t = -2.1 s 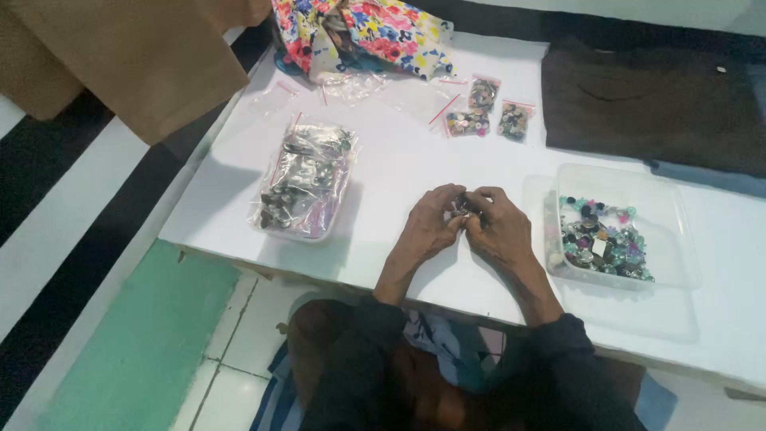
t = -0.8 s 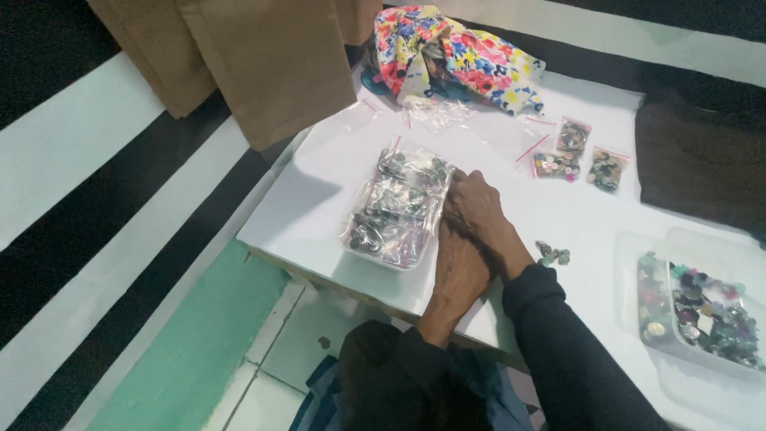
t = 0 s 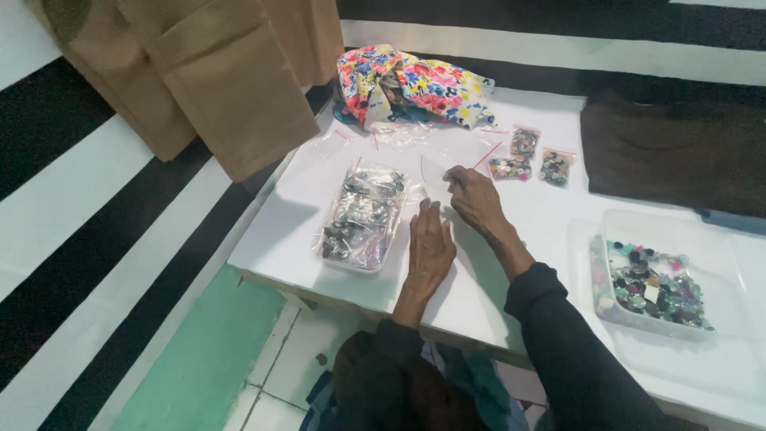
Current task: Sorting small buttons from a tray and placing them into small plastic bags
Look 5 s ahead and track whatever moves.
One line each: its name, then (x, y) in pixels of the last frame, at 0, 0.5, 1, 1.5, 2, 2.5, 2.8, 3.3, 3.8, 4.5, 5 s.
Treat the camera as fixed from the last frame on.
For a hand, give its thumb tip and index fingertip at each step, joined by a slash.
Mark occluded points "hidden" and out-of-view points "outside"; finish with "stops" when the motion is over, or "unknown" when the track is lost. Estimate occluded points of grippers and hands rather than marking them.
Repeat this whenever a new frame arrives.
small clear zip bag: (438, 178) (476, 199) (487, 208) (504, 235) (507, 241) (504, 241) (475, 239) (479, 245) (486, 253) (468, 244) (470, 245)
left hand: (445, 223)/(440, 202) (471, 210)/(472, 210) (495, 226)/(497, 224) (491, 233)/(497, 229) (496, 241)/(507, 216) (487, 245)/(492, 248) (468, 233)/(473, 230) (471, 241)/(472, 233) (483, 248)/(484, 237) (462, 239)/(463, 227) (465, 240)/(465, 231)
right hand: (454, 181)/(446, 179) (507, 197)/(504, 194) (498, 217)/(500, 209) (514, 239)/(515, 235) (520, 256)/(508, 252) (527, 245)/(514, 235) (512, 245)/(508, 228) (520, 251)/(517, 239) (498, 234)/(489, 221) (504, 252)/(497, 238) (509, 250)/(506, 241)

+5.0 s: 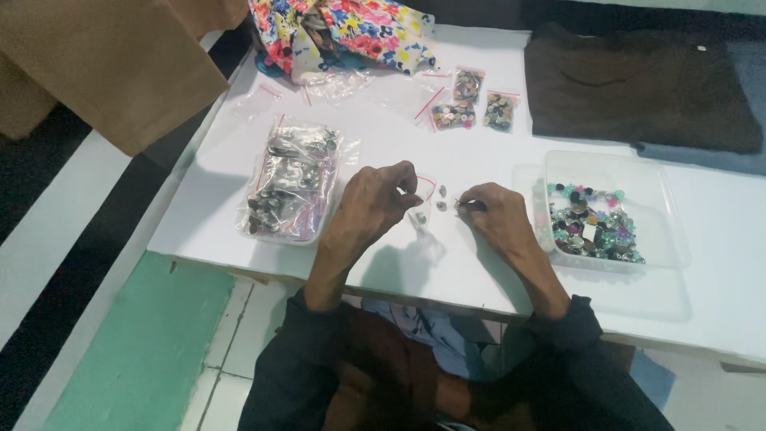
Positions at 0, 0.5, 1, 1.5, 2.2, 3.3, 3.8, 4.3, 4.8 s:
bunch of dark metallic buttons: (452, 204) (450, 206) (452, 201) (432, 213) (401, 219) (406, 218) (423, 210) (414, 210) (398, 215)
left hand: (414, 202)/(414, 191) (414, 202)/(412, 192) (418, 205)/(418, 195) (426, 205)/(427, 190) (404, 200)/(403, 189) (420, 193)/(412, 185) (437, 188)/(420, 170) (421, 173)/(414, 174) (415, 174)/(413, 180)
right hand: (463, 206)/(460, 197) (459, 216)/(455, 201) (467, 208)/(462, 200) (441, 192)/(431, 181) (440, 215)/(432, 197) (422, 174)/(412, 164) (437, 194)/(435, 155) (434, 170)/(428, 169) (424, 179)/(420, 183)

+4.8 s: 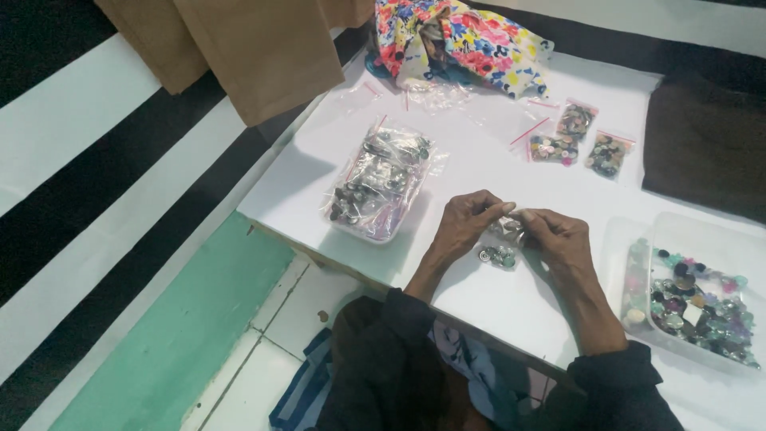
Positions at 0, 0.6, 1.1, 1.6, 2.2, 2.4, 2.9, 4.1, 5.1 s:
small clear zip bag: (502, 241) (499, 243) (500, 237) (513, 218) (361, 215) (364, 216) (372, 217) (381, 214) (381, 214)
bunch of dark metallic buttons: (499, 249) (496, 252) (497, 245) (507, 226) (359, 221) (361, 221) (370, 220) hidden hidden
left hand: (514, 206)/(508, 212) (516, 215)/(508, 216) (515, 207)/(508, 206) (494, 203)/(493, 204) (337, 197)/(333, 197) (342, 202)/(337, 186) (349, 197)/(348, 187) (689, 295)/(703, 283) (705, 282)/(756, 281)
right hand: (521, 213)/(514, 216) (519, 213)/(510, 216) (508, 228)/(511, 208) (549, 221)/(541, 209) (379, 212)/(379, 192) (371, 225)/(370, 209) (368, 233)/(372, 215) (731, 317)/(729, 287) (759, 329)/(737, 323)

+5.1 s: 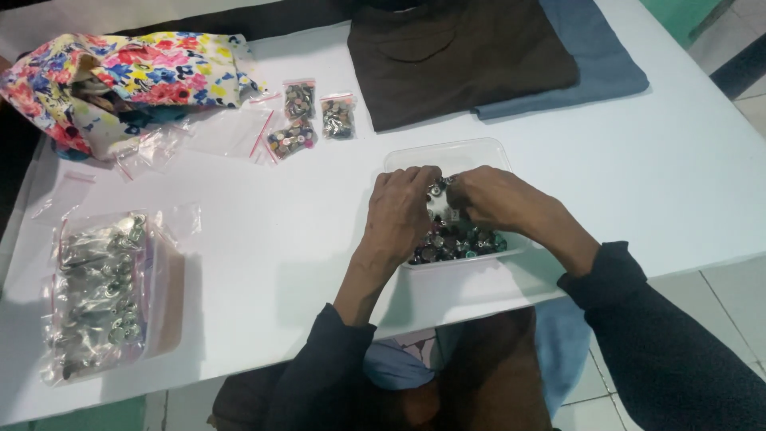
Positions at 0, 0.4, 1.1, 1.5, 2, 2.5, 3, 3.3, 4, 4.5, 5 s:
left hand: (416, 194)/(440, 174) (430, 197)/(439, 175) (409, 193)/(431, 164) (409, 189)/(431, 162) (419, 185)/(429, 154) (422, 183)/(429, 153) (414, 192)/(432, 149) (407, 179)/(427, 148) (403, 169)/(412, 155) (437, 189)/(440, 175) (426, 178)/(426, 175)
right hand: (466, 205)/(458, 206) (455, 187)/(446, 191) (460, 190)/(446, 183) (441, 186)/(441, 180) (446, 170)/(430, 168) (447, 169)/(433, 162) (421, 210)/(427, 205) (464, 195)/(457, 181) (421, 198)/(418, 197) (444, 183)/(436, 187) (441, 210)/(432, 206)

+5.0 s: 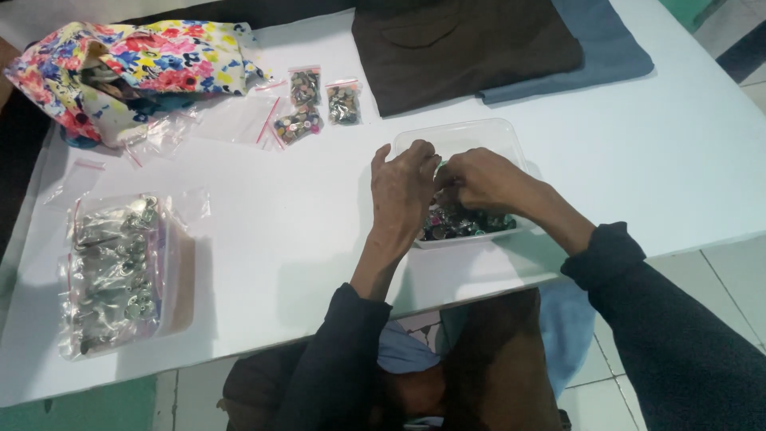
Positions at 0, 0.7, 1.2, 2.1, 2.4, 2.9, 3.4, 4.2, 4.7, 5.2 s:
round dark button: hidden (435, 157) (442, 144) (309, 223) stops
round dark button: hidden (444, 160) (448, 148) (318, 220) stops
left hand: (433, 162)/(433, 158) (432, 159)/(434, 153) (442, 156)/(442, 146) (309, 223)/(305, 216) (311, 223)/(302, 214) (298, 222)/(285, 204) (417, 176)/(424, 172) (427, 166)/(427, 171) (421, 159)/(430, 155) (318, 218)/(310, 216)
right hand: (447, 194)/(438, 191) (446, 157)/(434, 157) (445, 156)/(432, 143) (319, 221)/(318, 213) (318, 219)/(318, 208) (315, 244)/(310, 221) (431, 172)/(434, 170) (448, 180)/(453, 182) (451, 162)/(443, 163) (337, 214)/(326, 211)

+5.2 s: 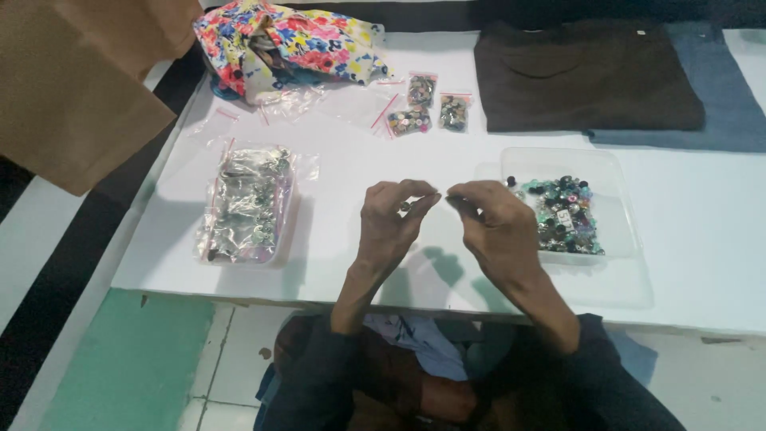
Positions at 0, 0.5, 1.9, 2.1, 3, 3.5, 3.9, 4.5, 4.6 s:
round dark button: (436, 195) (402, 209) (402, 216) stops
round dark button: (449, 196) (410, 211) (420, 217) (420, 217) (420, 217) (420, 217) hidden hidden hidden
round dark shiny button: hidden hidden hidden hidden hidden (550, 166) (433, 186) (393, 227) (393, 228)
round dark shiny button: hidden hidden hidden hidden hidden (564, 163) (491, 181) (404, 230) (403, 231)
left hand: (437, 199)/(432, 195) (400, 214)/(399, 205) (511, 182)/(516, 185) (518, 183)/(523, 186) (534, 185)/(546, 177) (552, 169)/(564, 156) (445, 193)/(438, 175) (401, 237)/(394, 222) (401, 240)/(392, 222)
right hand: (457, 199)/(450, 193) (414, 212)/(412, 204) (529, 198)/(531, 198) (535, 200)/(534, 204) (564, 182)/(549, 177) (567, 162)/(563, 155) (496, 187)/(492, 180) (410, 233)/(403, 223) (409, 237)/(402, 225)

